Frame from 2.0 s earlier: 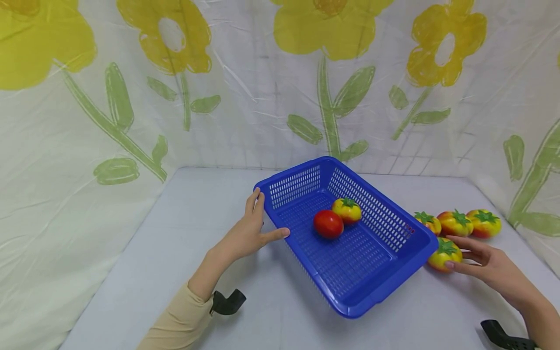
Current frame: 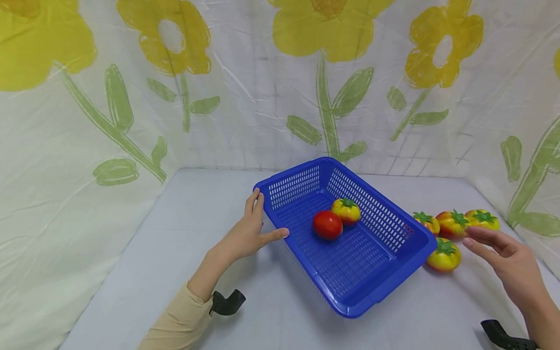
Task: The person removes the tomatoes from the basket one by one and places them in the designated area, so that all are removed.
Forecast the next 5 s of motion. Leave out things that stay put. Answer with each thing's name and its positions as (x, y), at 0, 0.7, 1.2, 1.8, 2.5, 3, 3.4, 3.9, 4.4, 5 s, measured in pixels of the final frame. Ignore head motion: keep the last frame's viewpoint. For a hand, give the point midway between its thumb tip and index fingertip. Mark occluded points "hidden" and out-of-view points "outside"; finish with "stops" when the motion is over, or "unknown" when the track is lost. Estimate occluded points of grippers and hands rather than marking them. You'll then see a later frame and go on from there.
red and yellow tomato: (327, 225) (327, 225) (327, 225) (327, 225) (319, 226) (317, 232) (315, 232) (312, 232) stops
right hand: (461, 234) (413, 231) (378, 205) (331, 196) (312, 216) (310, 225) (307, 227) (305, 228) stops

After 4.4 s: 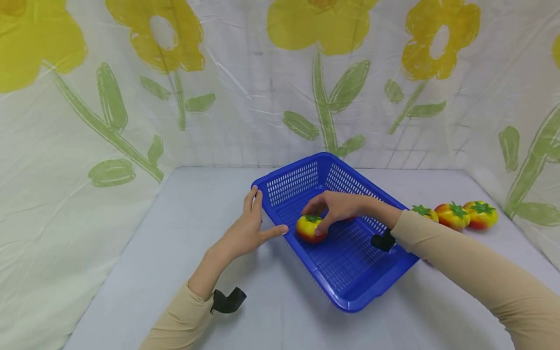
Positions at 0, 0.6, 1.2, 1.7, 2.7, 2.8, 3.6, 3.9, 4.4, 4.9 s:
red and yellow tomato: (311, 228) (310, 229) (309, 223) (310, 221) (324, 194) (327, 193) (346, 200) (362, 195) (388, 198) (428, 205)
right hand: (304, 224) (303, 227) (303, 223) (304, 221) (317, 195) (320, 194) (339, 200) (356, 194) (384, 196) (425, 203)

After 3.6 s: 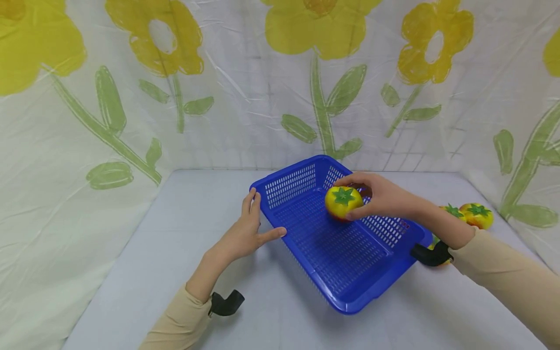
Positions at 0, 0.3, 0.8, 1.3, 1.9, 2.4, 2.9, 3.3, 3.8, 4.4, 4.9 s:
red and yellow tomato: (344, 202) (360, 197) (385, 200) (425, 207) (455, 215) (468, 222) (480, 232) (479, 238) (471, 243) stops
right hand: (337, 202) (353, 196) (381, 198) (421, 205) (451, 213) (464, 218) (476, 227) (475, 233) (465, 239) (466, 236) (472, 233)

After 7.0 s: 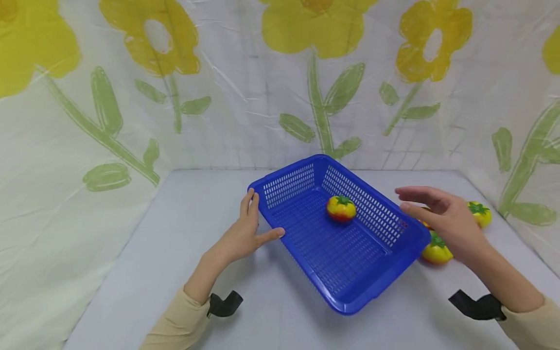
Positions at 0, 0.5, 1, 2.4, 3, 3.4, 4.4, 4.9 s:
red and yellow tomato: (341, 208) (341, 208) (341, 208) (331, 216) (330, 216) (329, 218) (312, 221) (306, 226)
right hand: (399, 199) (357, 209) (347, 205) (334, 215) (330, 212) (328, 213) (314, 216) (307, 219)

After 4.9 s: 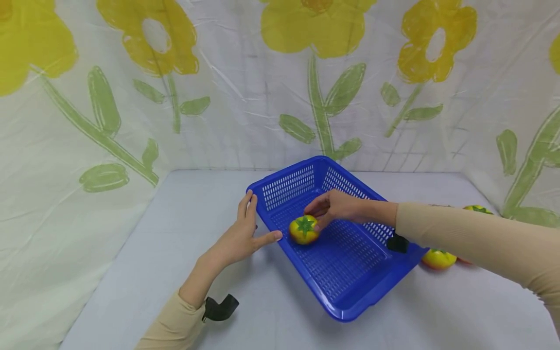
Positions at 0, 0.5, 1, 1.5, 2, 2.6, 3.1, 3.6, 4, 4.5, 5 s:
red and yellow tomato: (304, 229) (301, 234) (305, 228) (315, 218) (324, 214) (329, 207) (338, 205) (349, 198) (360, 200) (375, 204) (397, 206)
right hand: (306, 221) (301, 228) (306, 222) (316, 213) (326, 209) (332, 203) (341, 199) (353, 193) (366, 196) (384, 200) (407, 204)

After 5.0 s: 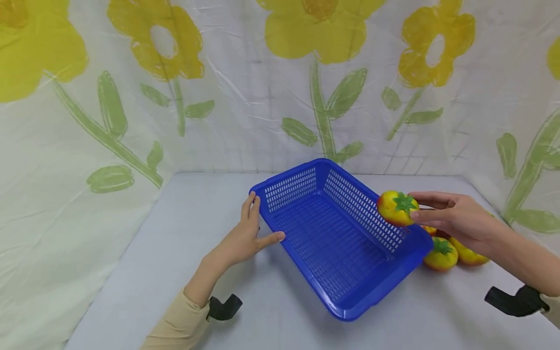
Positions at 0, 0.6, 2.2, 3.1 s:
red and yellow tomato: (398, 208) (426, 204) (501, 228) hidden
right hand: (408, 206) (438, 206) (511, 230) unknown

